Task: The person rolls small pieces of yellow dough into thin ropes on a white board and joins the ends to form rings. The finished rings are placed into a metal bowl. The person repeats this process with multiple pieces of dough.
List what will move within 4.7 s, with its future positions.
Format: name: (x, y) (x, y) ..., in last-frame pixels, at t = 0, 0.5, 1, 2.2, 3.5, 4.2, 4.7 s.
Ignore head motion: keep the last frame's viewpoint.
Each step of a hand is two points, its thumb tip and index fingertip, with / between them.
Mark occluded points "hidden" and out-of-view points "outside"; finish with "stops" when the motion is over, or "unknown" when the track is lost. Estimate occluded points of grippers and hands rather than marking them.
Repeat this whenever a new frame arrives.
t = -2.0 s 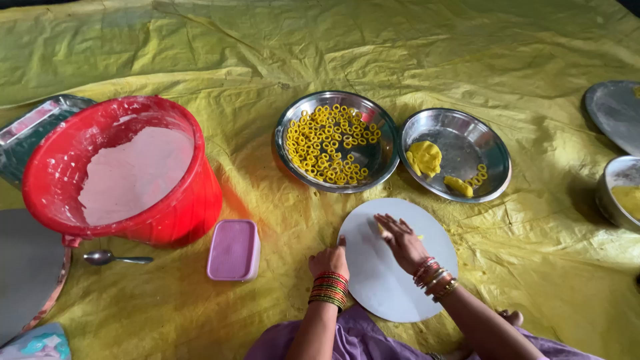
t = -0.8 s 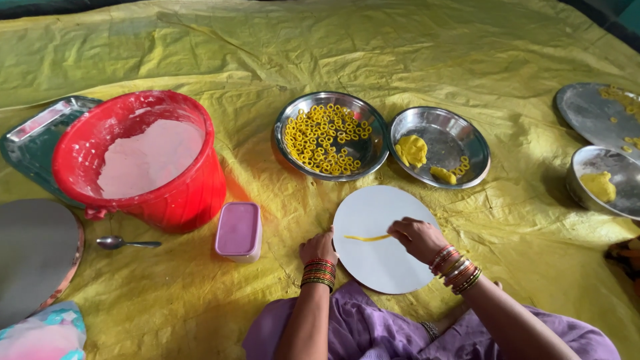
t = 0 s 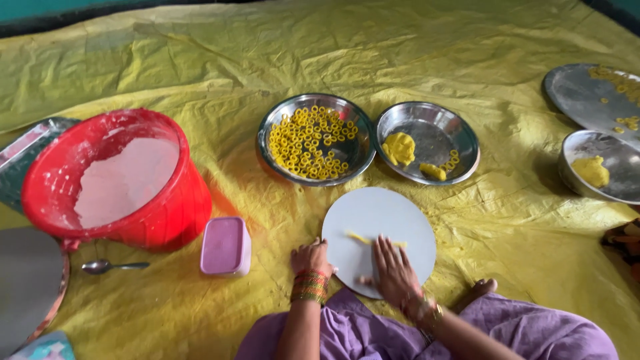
yellow dough rope: (375, 242) (378, 225) (378, 224) (388, 245) (381, 234) (379, 255) (384, 248)
left hand: (336, 269)/(323, 237) (364, 273)/(353, 252) (360, 279)/(352, 264) (360, 278)/(357, 276) (354, 281)/(345, 277) (357, 286)/(354, 290) (355, 282)/(353, 292)
right hand: (359, 279)/(378, 238) (364, 260)/(381, 228) (366, 248)/(391, 220) (404, 223)/(411, 215) (366, 193)/(389, 178) (323, 245)/(342, 213) (342, 219)/(363, 195)

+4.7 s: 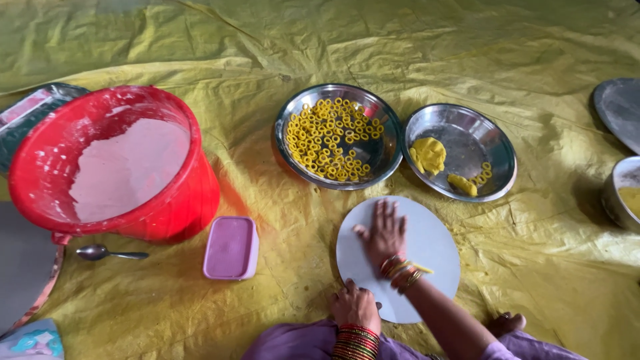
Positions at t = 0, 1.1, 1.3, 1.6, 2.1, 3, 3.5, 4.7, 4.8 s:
yellow dough rope: (400, 260) (402, 243) (392, 263) (396, 234) (394, 254) (400, 232) (397, 256) (392, 272) (397, 256)
left hand: (367, 297)/(364, 306) (370, 306)/(365, 307) (368, 306)/(364, 312) (379, 311)/(363, 309) (381, 308)/(366, 308) (377, 303)/(362, 307) (377, 299)/(366, 303) stops
right hand: (357, 225)/(382, 200) (379, 225)/(406, 203) (364, 252)/(390, 223) (389, 206)/(415, 186) (387, 249)/(407, 218) (400, 191)/(423, 166) (401, 265)/(412, 226) (384, 280)/(393, 237) (391, 243)/(403, 211)

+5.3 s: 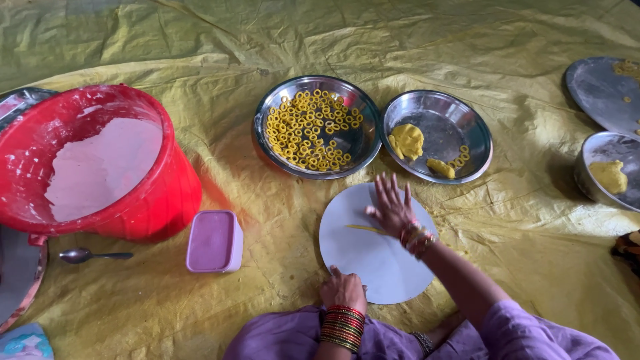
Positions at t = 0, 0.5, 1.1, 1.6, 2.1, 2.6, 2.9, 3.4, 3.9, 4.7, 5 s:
yellow dough rope: (382, 231) (382, 250) (394, 254) (397, 252) (391, 251) (391, 251) (391, 251) (391, 251) (395, 261) (390, 256) (388, 259)
left hand: (362, 286)/(351, 293) (364, 286)/(352, 288) (364, 283)/(348, 287) (366, 280)/(350, 284) (365, 283)/(348, 287) (372, 272)/(359, 274) (383, 275)/(371, 270) (366, 284)/(359, 285) (372, 293)/(361, 292) (348, 248)/(340, 228) (341, 242)/(329, 224)
right hand: (364, 207)/(377, 177) (379, 240)/(385, 209) (423, 255)/(421, 245) (427, 253)/(425, 248) (437, 244)/(436, 240) (429, 243)/(427, 237) (431, 195)/(429, 198) (387, 222)/(403, 185) (370, 293)/(379, 249) (359, 264)/(383, 232) (355, 275)/(382, 240)

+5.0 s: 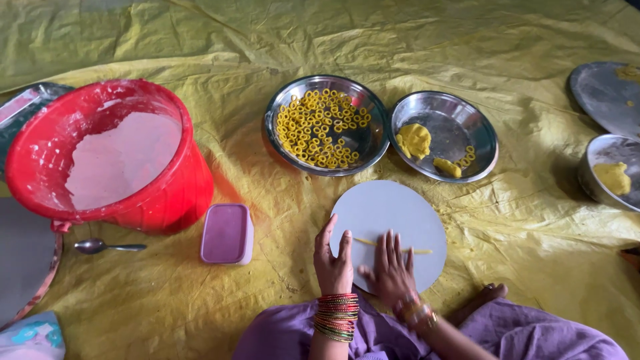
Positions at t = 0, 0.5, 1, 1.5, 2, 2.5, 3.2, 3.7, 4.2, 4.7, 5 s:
yellow dough rope: (392, 248) (393, 226) (386, 225) (393, 234) (389, 236) (389, 231) (389, 230) (389, 224) (390, 224) (388, 233) (391, 222)
left hand: (346, 232)/(335, 216) (348, 234)/(340, 219) (349, 236)/(343, 223) (349, 237)/(345, 224) (348, 237)/(343, 225) (348, 234)/(345, 223) (349, 234)/(346, 223) (349, 233)/(348, 225) (349, 232)/(348, 224) (348, 233)/(346, 223) (343, 232)/(338, 220)
right hand: (359, 267)/(385, 233) (356, 227)/(381, 196) (351, 237)/(372, 208) (346, 257)/(367, 224) (344, 266)/(362, 233) (347, 255)/(363, 223) (352, 246)/(376, 218) (351, 234)/(369, 203) (349, 248)/(362, 215) (353, 266)/(358, 230) (344, 238)/(362, 208)

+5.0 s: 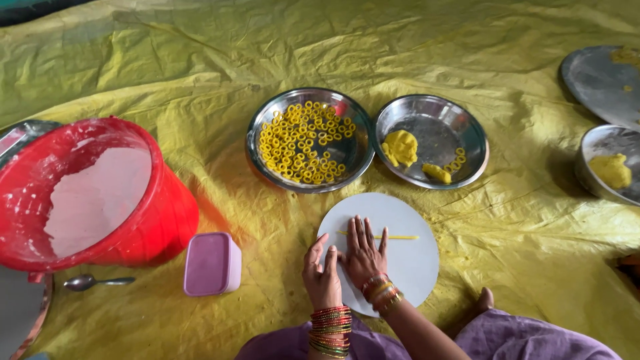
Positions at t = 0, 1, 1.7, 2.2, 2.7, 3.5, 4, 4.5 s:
yellow dough rope: (377, 237) (381, 259) (384, 264) (381, 250) (382, 242) (386, 233) (387, 226) (387, 255)
left hand: (332, 247)/(327, 235) (339, 245)/(336, 233) (339, 247)/(338, 235) (336, 245)/(335, 236) (339, 247)/(339, 239) (340, 249)/(341, 241) stops
right hand: (337, 251)/(354, 219) (353, 293)/(381, 254) (363, 297)/(394, 258) (367, 261)/(394, 234) (369, 246)/(395, 217) (385, 253)/(416, 228) (385, 239)/(414, 212) (447, 245)/(463, 220)

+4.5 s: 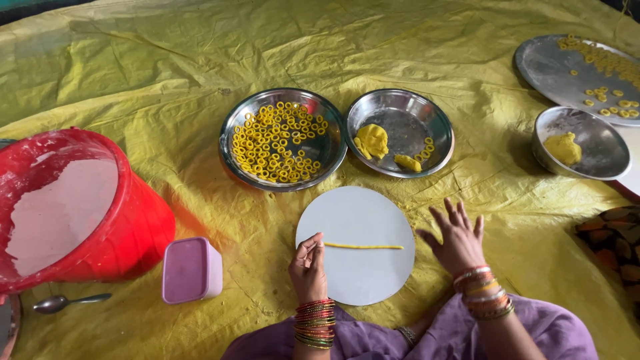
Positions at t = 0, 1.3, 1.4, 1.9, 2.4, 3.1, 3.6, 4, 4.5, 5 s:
left hand: (319, 244)/(320, 235) (342, 244)/(340, 238) (342, 243)/(340, 234) (353, 236)/(348, 229) (357, 239)/(361, 223) (347, 240)/(348, 222) (352, 245)/(348, 227) (342, 244)/(338, 230) (349, 245)/(350, 236) (353, 249)/(357, 243)
right hand: (418, 232)/(432, 207) (354, 260)/(354, 245) (356, 257)/(355, 245) (361, 249)/(358, 243) (363, 243)/(360, 243) (364, 244)/(360, 244) (358, 251)/(356, 241) (360, 250)/(357, 244) (356, 250)/(361, 241) (360, 253)/(363, 244)

